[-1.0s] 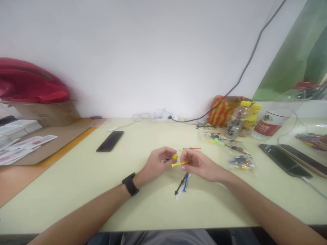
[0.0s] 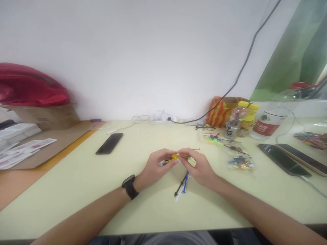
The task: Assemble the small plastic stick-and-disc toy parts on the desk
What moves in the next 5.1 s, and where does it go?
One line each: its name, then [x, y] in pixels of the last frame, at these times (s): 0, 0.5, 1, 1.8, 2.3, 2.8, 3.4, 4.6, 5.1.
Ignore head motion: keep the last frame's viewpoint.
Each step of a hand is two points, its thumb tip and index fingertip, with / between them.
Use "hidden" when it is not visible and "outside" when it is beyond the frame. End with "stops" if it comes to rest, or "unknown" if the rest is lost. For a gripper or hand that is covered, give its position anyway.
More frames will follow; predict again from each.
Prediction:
yellow plastic arrow stick: [171, 161] [173, 160] [177, 163] [176, 159] stops
left hand: [178, 162]/[179, 156] [174, 162]/[175, 161] [175, 160]/[175, 158] [175, 161]/[173, 157] [176, 161]/[174, 158] [175, 159]/[172, 156] [175, 161]/[174, 158] stops
right hand: [181, 158]/[176, 156] [180, 161]/[177, 159] [185, 154]/[183, 149] [182, 155]/[180, 155] [179, 160]/[179, 153] [187, 152]/[186, 157] [178, 160]/[179, 155] [178, 160]/[179, 152] [188, 148]/[183, 143]

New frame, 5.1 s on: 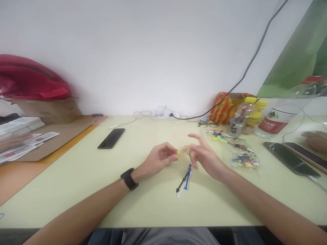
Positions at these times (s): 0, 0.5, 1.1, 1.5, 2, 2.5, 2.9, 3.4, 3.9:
yellow plastic arrow stick: [179, 154] [180, 156] [179, 155] [179, 154] [179, 155] [180, 158] [180, 155] [179, 161] [181, 153]
right hand: [191, 144]/[186, 139] [182, 154]/[182, 147] [193, 145]/[187, 144] [183, 153]/[184, 146] [185, 151]/[184, 144] [187, 148]/[184, 147] [181, 155]/[183, 144] [182, 157]/[181, 147] [184, 155]/[181, 154]

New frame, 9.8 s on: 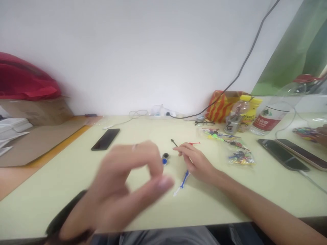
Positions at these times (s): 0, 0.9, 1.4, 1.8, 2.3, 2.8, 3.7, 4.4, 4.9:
black plastic arrow stick: [176, 146] [180, 147] [174, 149] [171, 158] [170, 156] [174, 156] [174, 152] [176, 155] [176, 155]
black plastic disc: [166, 156] [172, 157] [171, 156] [173, 156] [172, 156] [172, 154] [173, 152] [174, 155] [174, 155]
left hand: [170, 166]/[166, 165] [174, 161]/[176, 160] [178, 161]/[175, 156] [177, 161]/[181, 156] [174, 159]/[177, 157] [173, 156]/[172, 154] [172, 154]/[172, 151] [174, 157]/[174, 155] [175, 159]/[172, 155]
right hand: [186, 156]/[173, 150] [184, 149]/[180, 151] [184, 154]/[180, 145] [180, 160]/[177, 159] [181, 159]/[175, 157] [185, 150]/[183, 143] [181, 156]/[182, 151] [180, 159]/[178, 156] [191, 148]/[188, 152]

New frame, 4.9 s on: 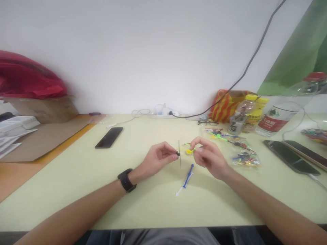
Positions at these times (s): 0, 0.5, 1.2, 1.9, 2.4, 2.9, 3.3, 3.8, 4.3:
left hand: [179, 158]/[175, 154] [177, 153]/[177, 151] stops
right hand: [195, 148]/[192, 151] [184, 157]/[183, 147] [189, 151]/[187, 149] [184, 159]/[182, 152] [192, 152]/[188, 142] [188, 152]/[186, 141] [186, 155]/[181, 146] [184, 159]/[182, 153] [186, 156]/[188, 138]

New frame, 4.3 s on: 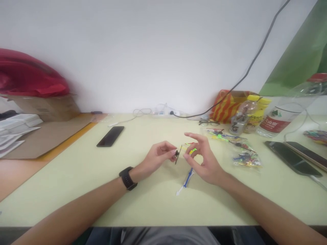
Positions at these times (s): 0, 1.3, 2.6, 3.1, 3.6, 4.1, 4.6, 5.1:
black plastic arrow stick: [178, 154] [179, 156] [202, 146] [205, 149] stops
black plastic disc: [176, 154] [177, 155] [200, 145] [202, 148] stops
blue plastic arrow stick: [189, 178] [189, 178] [189, 178] [182, 177] [182, 173] [182, 171] [182, 159] [185, 152]
blue plastic disc: hidden hidden [170, 152] [172, 153] [172, 154] [162, 160] [167, 165] [172, 170]
white plastic arrow stick: [180, 191] [180, 191] [180, 191] [176, 186] [173, 178] [174, 172] [176, 155] [184, 161]
left hand: [178, 152]/[177, 152] [178, 153]/[178, 152] [169, 155]/[171, 150] [174, 162]/[178, 153] [170, 160]/[179, 155] [173, 162]/[175, 156] [174, 159]/[176, 155] [175, 175]/[181, 165]
right hand: [186, 156]/[188, 138] [184, 157]/[183, 153] [200, 144]/[201, 145] [190, 177]/[184, 178] [186, 174]/[183, 177] [189, 172]/[188, 175] [187, 162]/[190, 166] [189, 152]/[190, 156]

